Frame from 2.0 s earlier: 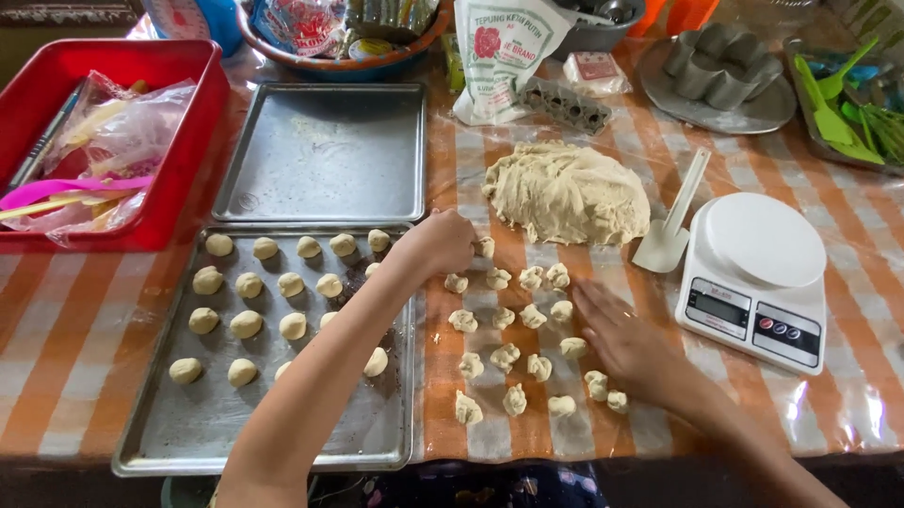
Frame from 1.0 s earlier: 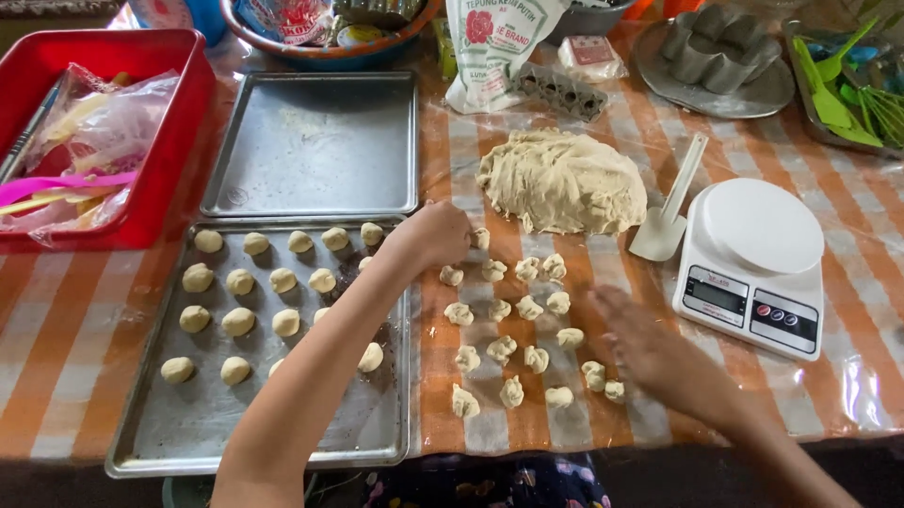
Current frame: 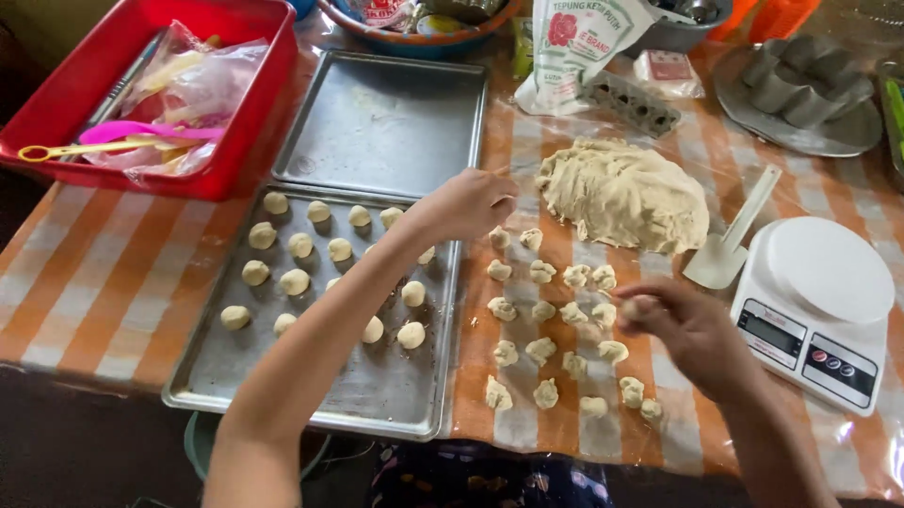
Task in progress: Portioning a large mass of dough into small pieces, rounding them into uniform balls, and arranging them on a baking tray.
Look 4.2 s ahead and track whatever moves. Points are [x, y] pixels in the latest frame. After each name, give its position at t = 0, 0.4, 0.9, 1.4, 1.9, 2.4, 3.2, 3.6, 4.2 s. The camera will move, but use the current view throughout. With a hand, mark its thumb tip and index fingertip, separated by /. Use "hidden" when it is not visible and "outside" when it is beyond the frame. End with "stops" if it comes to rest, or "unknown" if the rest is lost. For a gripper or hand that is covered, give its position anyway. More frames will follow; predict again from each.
small dough ball: [630, 309] [448, 323] [217, 340] [224, 361] stops
left hand: [506, 199]/[490, 217] [543, 300]/[565, 276] [229, 356]/[227, 333] [236, 373]/[237, 353] [513, 281]/[532, 274] [629, 278]/[634, 268] [512, 221]/[507, 225] [519, 217]/[519, 215] [517, 218]/[513, 215]
right hand: [632, 301]/[615, 298] [563, 290]/[570, 268] [665, 297]/[650, 282] [665, 301]/[651, 287] [653, 299]/[643, 280] [676, 288]/[665, 264] [644, 340]/[632, 309] [650, 346]/[626, 305] [641, 305]/[636, 285]

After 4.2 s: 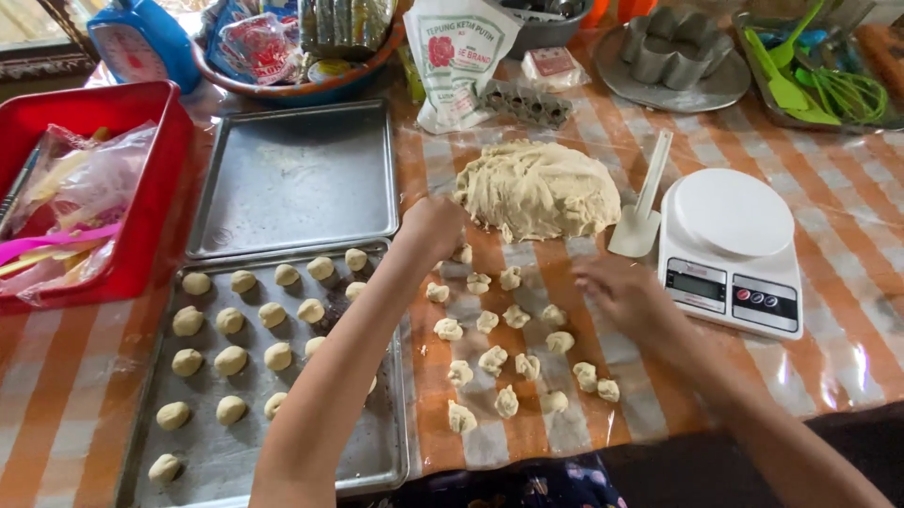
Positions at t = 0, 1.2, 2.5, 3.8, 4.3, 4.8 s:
right hand: [578, 290]/[570, 272] [566, 316]/[545, 283] [580, 322]/[547, 295] [588, 321]/[563, 290] [583, 296]/[561, 271] [605, 308]/[591, 279]

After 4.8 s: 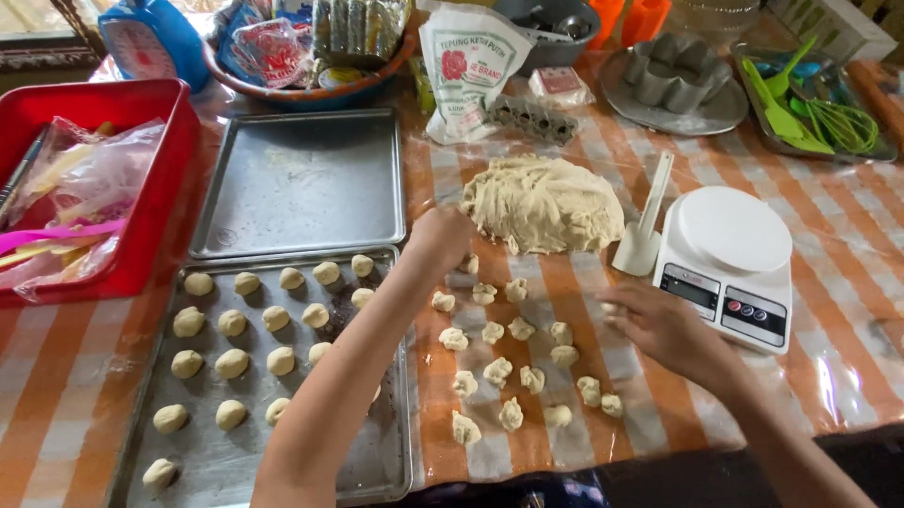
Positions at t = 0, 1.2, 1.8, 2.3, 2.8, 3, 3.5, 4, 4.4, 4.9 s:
small dough ball: hidden hidden hidden hidden hidden hidden hidden [591, 274] [492, 304] [300, 361]
left hand: [453, 241]/[455, 244] [447, 246]/[454, 246] [455, 245]/[454, 254] [458, 244]/[455, 245] [457, 241]/[452, 241] [460, 245]/[455, 243] [448, 244]/[453, 252] [552, 253]/[570, 234] [579, 275]/[600, 262] [344, 353]/[367, 324]
right hand: [610, 321]/[598, 292] [579, 297]/[578, 259] [573, 334]/[547, 302] [597, 325]/[582, 294] [590, 313]/[572, 277] [569, 325]/[550, 293] [578, 336]/[550, 306] [593, 262]/[574, 258] [607, 261]/[584, 233] [606, 269]/[584, 253]

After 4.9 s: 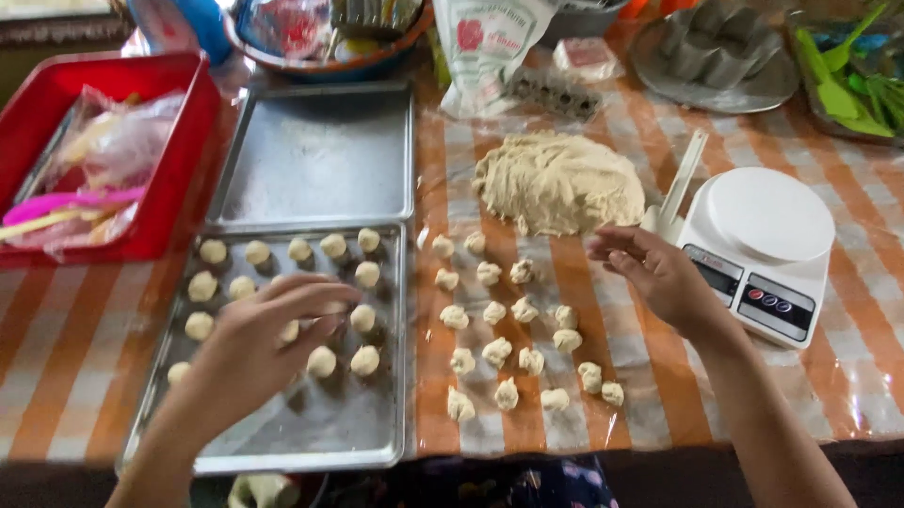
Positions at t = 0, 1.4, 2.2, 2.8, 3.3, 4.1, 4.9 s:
small dough ball: [290, 330] [233, 420] stops
left hand: [335, 325]/[358, 297] [561, 272]/[567, 271] [402, 298]/[408, 289] [411, 353]/[428, 299] [405, 346]/[420, 303] [413, 355]/[442, 307] [409, 357]/[441, 307]
right hand: [614, 254]/[593, 236] [601, 265]/[577, 244] [571, 295]/[555, 281] [577, 296]/[559, 261] [587, 300]/[564, 274] [593, 286]/[586, 249] [580, 285]/[580, 245]

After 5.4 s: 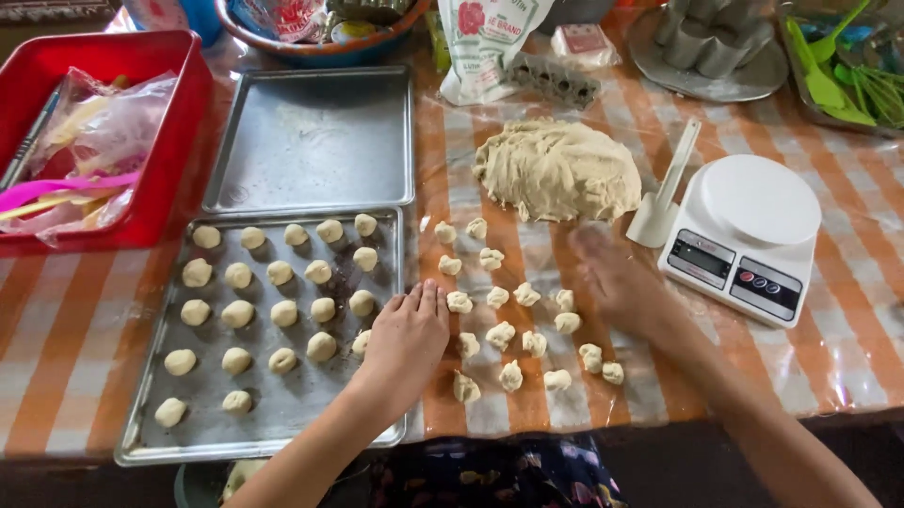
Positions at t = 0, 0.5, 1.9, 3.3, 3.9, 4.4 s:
left hand: [427, 321]/[443, 290] [410, 338]/[440, 291] [413, 338]/[442, 291] [466, 270]/[489, 257] [291, 430]/[281, 408] [286, 417]/[286, 390]
right hand: [576, 273]/[565, 243] [574, 295]/[558, 256] [598, 290]/[582, 254] [614, 269]/[580, 234] [657, 283]/[639, 269] [656, 288]/[642, 278]

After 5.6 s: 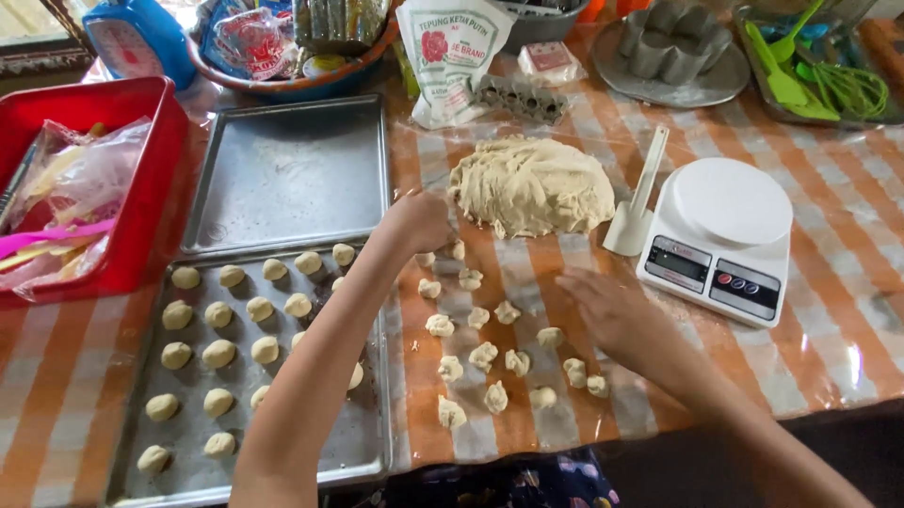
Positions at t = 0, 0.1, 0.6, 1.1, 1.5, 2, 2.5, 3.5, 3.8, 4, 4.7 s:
right hand: [591, 307]/[567, 293] [608, 306]/[597, 295] [553, 288]/[530, 268] [550, 317]/[526, 291] [546, 324]/[519, 292] [568, 313]/[548, 279] [560, 290]/[540, 255] [540, 319]/[513, 291] [550, 285]/[528, 251] [565, 323]/[540, 296] [547, 317]/[517, 282]

